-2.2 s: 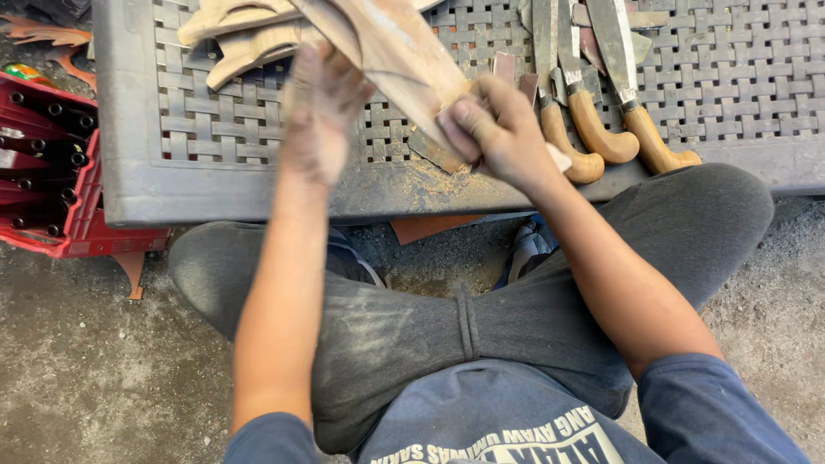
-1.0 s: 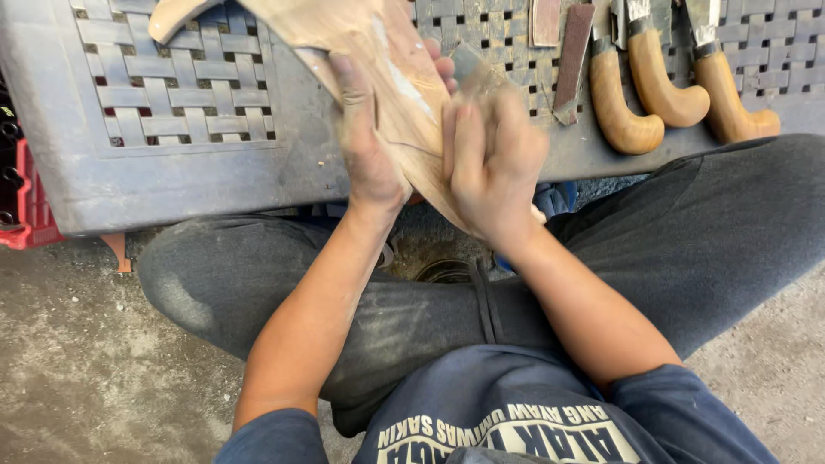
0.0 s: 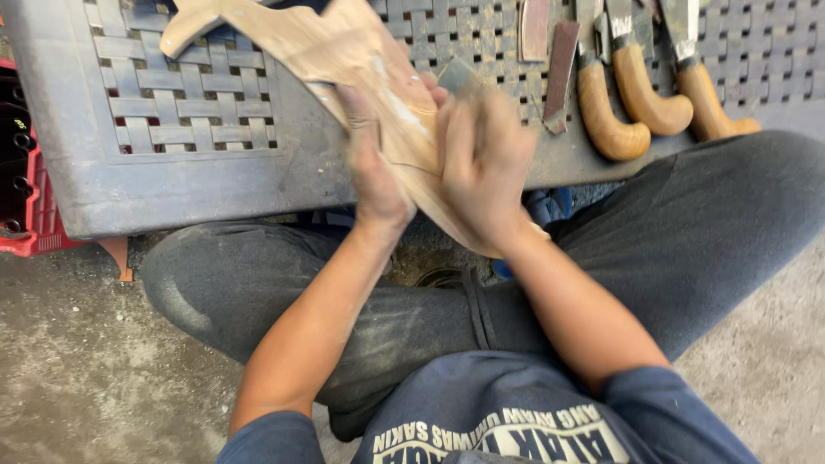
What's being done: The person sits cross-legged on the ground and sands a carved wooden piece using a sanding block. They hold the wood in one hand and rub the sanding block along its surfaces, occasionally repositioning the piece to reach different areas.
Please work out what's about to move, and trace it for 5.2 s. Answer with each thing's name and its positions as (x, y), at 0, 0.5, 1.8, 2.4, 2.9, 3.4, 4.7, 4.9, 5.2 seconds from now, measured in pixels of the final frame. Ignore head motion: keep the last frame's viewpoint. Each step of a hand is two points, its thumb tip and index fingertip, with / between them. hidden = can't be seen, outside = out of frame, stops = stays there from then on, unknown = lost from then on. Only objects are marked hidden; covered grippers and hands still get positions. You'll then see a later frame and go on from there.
carved wooden knife sheath: (384, 106) (368, 114) (368, 105) (373, 112) (366, 112) (370, 111) (359, 101) (362, 101) (368, 105)
small reddish sanding block: (445, 139) (481, 165) (434, 144) (436, 169) (427, 146) (432, 149) (425, 179) (425, 138) (428, 142)
left hand: (333, 94)/(387, 55) (290, 81)/(371, 34) (316, 104)/(377, 52) (315, 103)/(384, 55) (310, 108)/(371, 56) (313, 100)/(375, 58) (313, 98)/(377, 60) stops
right hand: (464, 112)/(477, 138) (486, 119)/(492, 154) (445, 134)/(460, 165) (434, 131)/(451, 160) (447, 128)/(463, 155) (435, 124)/(452, 153) stops

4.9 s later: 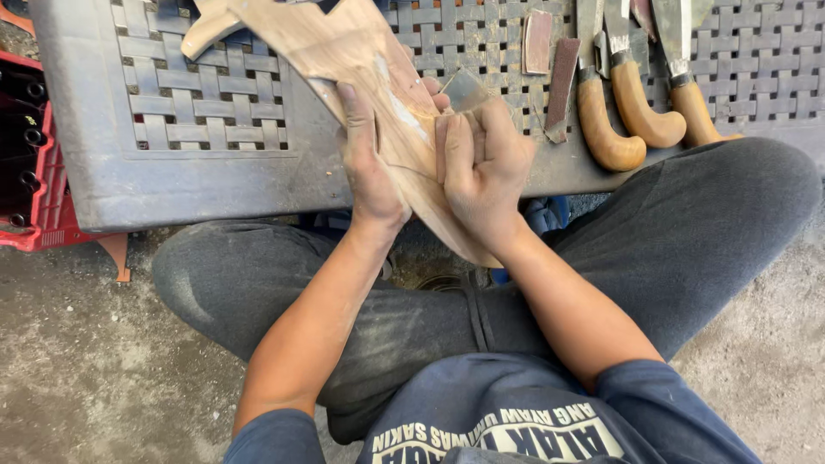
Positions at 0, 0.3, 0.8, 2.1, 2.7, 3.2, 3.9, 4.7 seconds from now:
carved wooden knife sheath: (387, 108) (391, 113) (376, 113) (390, 115) (386, 107) (375, 103) (375, 107) (317, 121)
small reddish sanding block: (442, 147) (445, 150) (457, 159) (443, 175) (441, 161) (436, 190) (440, 161) (419, 151)
left hand: (338, 99)/(400, 71) (340, 98)/(401, 72) (312, 91)/(379, 56) (342, 97)/(395, 69) (336, 97)/(388, 70) (331, 93)/(386, 67) (325, 100)/(379, 66) (305, 140)/(315, 48)
right hand: (456, 141)/(468, 168) (452, 137)/(466, 166) (462, 117)/(473, 145) (445, 131)/(461, 159) (451, 132)/(466, 158) (442, 131)/(459, 157) (440, 131)/(455, 158) (448, 120)/(456, 143)

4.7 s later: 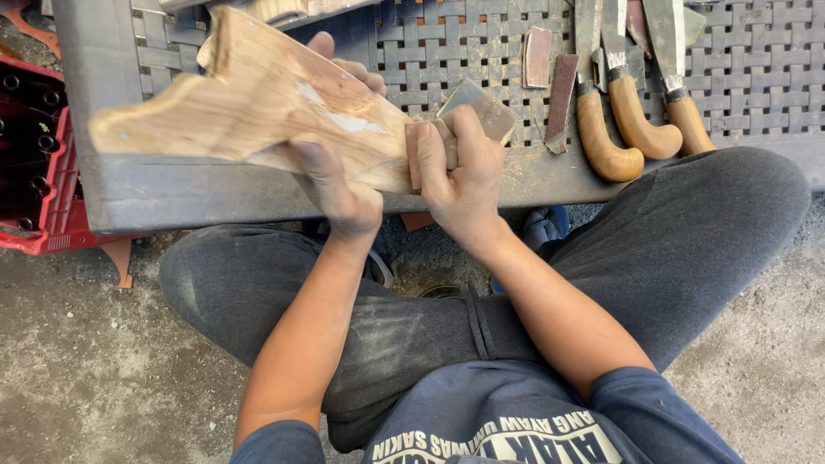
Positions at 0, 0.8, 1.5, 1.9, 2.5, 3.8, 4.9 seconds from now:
carved wooden knife sheath: (316, 124) (322, 132) (322, 126) (317, 115) (318, 122) (321, 115) (296, 108)
small reddish sanding block: (415, 155) (409, 134) (426, 146) (436, 147) (457, 152) (437, 159) (398, 138)
left hand: (304, 141)/(314, 53) (352, 124)/(336, 88) (351, 115)/(329, 74) (337, 103)/(325, 67) (341, 102)/(337, 69) (348, 106)/(342, 74) (330, 95)/(315, 47)
right hand: (443, 124)/(451, 147) (445, 121)/(455, 140) (436, 127)/(445, 144) (452, 117)/(457, 136) (456, 119)/(453, 138) (435, 121)/(437, 141) (410, 110)/(418, 123)

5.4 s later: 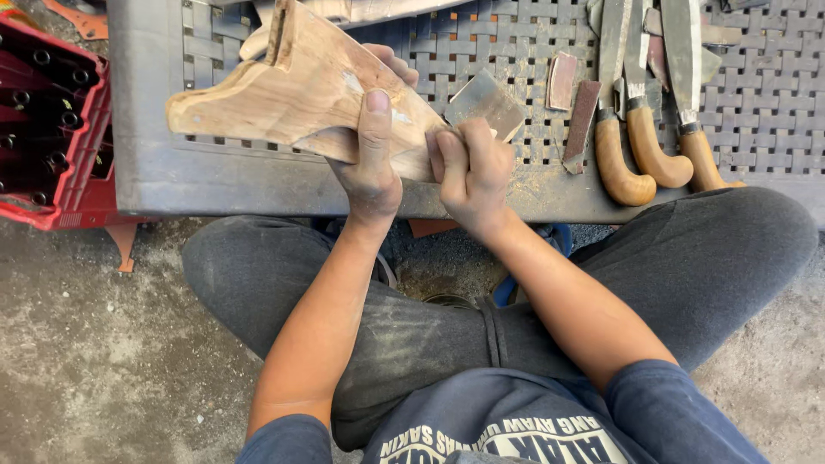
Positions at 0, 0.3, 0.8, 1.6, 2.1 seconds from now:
small reddish sanding block: (437, 153) (437, 164) (430, 135) (429, 122) (422, 113)
right hand: (433, 104)/(441, 119) (436, 110)/(444, 125) (442, 117)/(448, 133) (440, 114)/(446, 127) (443, 120)/(451, 136)

